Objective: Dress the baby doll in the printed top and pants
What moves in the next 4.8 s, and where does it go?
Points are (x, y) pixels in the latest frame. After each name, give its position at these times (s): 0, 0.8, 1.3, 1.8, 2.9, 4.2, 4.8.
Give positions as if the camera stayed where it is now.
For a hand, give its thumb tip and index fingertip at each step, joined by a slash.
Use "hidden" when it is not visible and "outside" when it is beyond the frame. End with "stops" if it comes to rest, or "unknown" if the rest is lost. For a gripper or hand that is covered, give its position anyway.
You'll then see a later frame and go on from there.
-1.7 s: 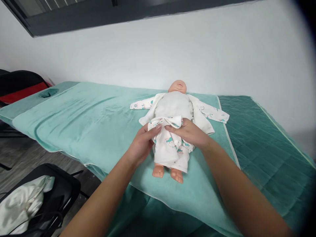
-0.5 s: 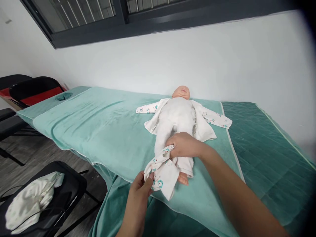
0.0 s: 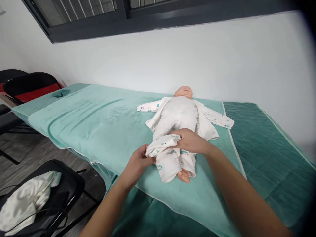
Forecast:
printed baby pants: (171, 155) (170, 147) (171, 149) (171, 149) (169, 152) (173, 142) (174, 141)
printed baby top: (157, 113) (157, 113) (157, 113) (154, 111) (155, 99) stops
left hand: (158, 158)/(157, 152) (157, 132)/(157, 129) (148, 111)/(148, 111) (158, 104)/(155, 108) (159, 144)/(163, 139) (165, 116)/(163, 120) (163, 114)/(161, 113)
right hand: (168, 145)/(173, 146) (171, 135)/(171, 136) (208, 111)/(211, 113) (209, 112)/(206, 121) (176, 141)/(178, 138) (179, 117)/(185, 122) (193, 112)/(194, 117)

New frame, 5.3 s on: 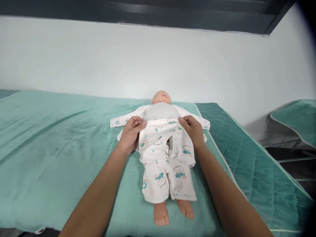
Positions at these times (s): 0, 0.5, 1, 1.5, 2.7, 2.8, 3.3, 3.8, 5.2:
left hand: (147, 124)/(143, 122) (148, 132)/(147, 130) (146, 129)/(142, 128) (148, 128)/(146, 130) (150, 135)/(150, 130) (151, 135)/(151, 129) (152, 131)/(154, 125) (152, 133)/(153, 125) (145, 126)/(144, 123)
right hand: (181, 120)/(181, 124) (185, 131)/(184, 129) (185, 129)/(187, 129) (182, 129)/(183, 133) (180, 135)/(177, 131) (180, 135)/(177, 130) (179, 130)/(177, 127) (177, 133)/(175, 127) (183, 125)/(184, 124)

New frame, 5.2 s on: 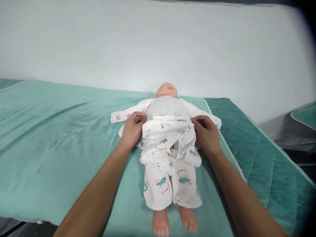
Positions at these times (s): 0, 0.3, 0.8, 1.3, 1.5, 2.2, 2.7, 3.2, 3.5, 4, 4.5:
left hand: (148, 121)/(147, 117) (152, 118)/(152, 116) (156, 123)/(152, 121) (155, 112)/(151, 113) (158, 107)/(154, 109) (161, 110)/(157, 111) (155, 101)/(152, 105) (155, 103)/(155, 104) (155, 103)/(154, 106) (150, 106)/(152, 106) (146, 111)/(149, 112)
right hand: (191, 121)/(192, 121) (190, 121)/(190, 119) (188, 124)/(189, 118) (184, 120)/(181, 118) (183, 120)/(181, 119) (177, 119)/(182, 119) (173, 104)/(178, 107) (176, 104)/(179, 108) (180, 109)/(181, 110) (181, 110)/(183, 109) (186, 112)/(188, 112)

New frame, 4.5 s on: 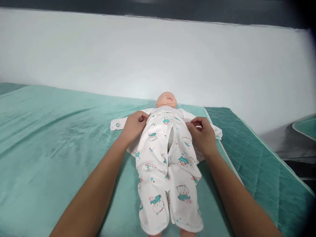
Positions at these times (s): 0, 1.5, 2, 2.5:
left hand: (147, 121)/(150, 121) (148, 140)/(150, 133) (149, 140)/(155, 132) (149, 140)/(153, 132)
right hand: (187, 123)/(189, 123) (187, 135)/(185, 137) (186, 138)/(183, 140) (185, 141)/(187, 139)

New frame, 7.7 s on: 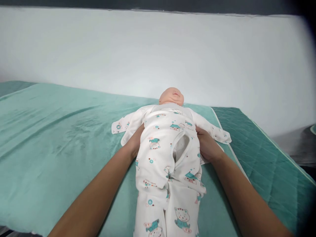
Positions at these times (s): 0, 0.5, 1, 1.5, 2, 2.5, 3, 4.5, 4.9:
right hand: (185, 133)/(180, 124) (186, 131)/(182, 122) (186, 132)/(182, 124) (186, 133)/(183, 124) (187, 133)/(183, 124) (194, 126)/(190, 125) (186, 122)/(186, 122) (186, 115)/(187, 117) (202, 138)/(199, 137)

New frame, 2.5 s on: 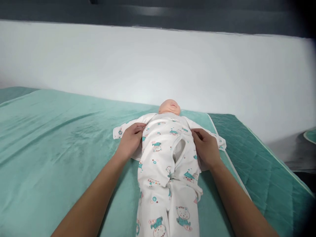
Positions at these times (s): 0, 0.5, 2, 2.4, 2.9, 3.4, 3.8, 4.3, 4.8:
printed baby top: (140, 120) (140, 120) (140, 120) (140, 120) (140, 120) (140, 120) (140, 120) (137, 146) (165, 139)
left hand: (147, 131)/(149, 126) (174, 120)/(171, 119) (162, 114)/(163, 113) (142, 135)/(146, 132) (157, 161)/(163, 152) (147, 161)/(150, 164) (139, 177)/(146, 179) (125, 150)/(120, 149) (177, 160)/(176, 160)
right hand: (191, 132)/(188, 131) (183, 128)/(184, 127) (183, 121)/(184, 123) (199, 143)/(196, 142) (186, 167)/(181, 162) (189, 173)/(184, 175) (203, 182)/(195, 186) (214, 155)/(219, 157) (194, 161)/(203, 171)

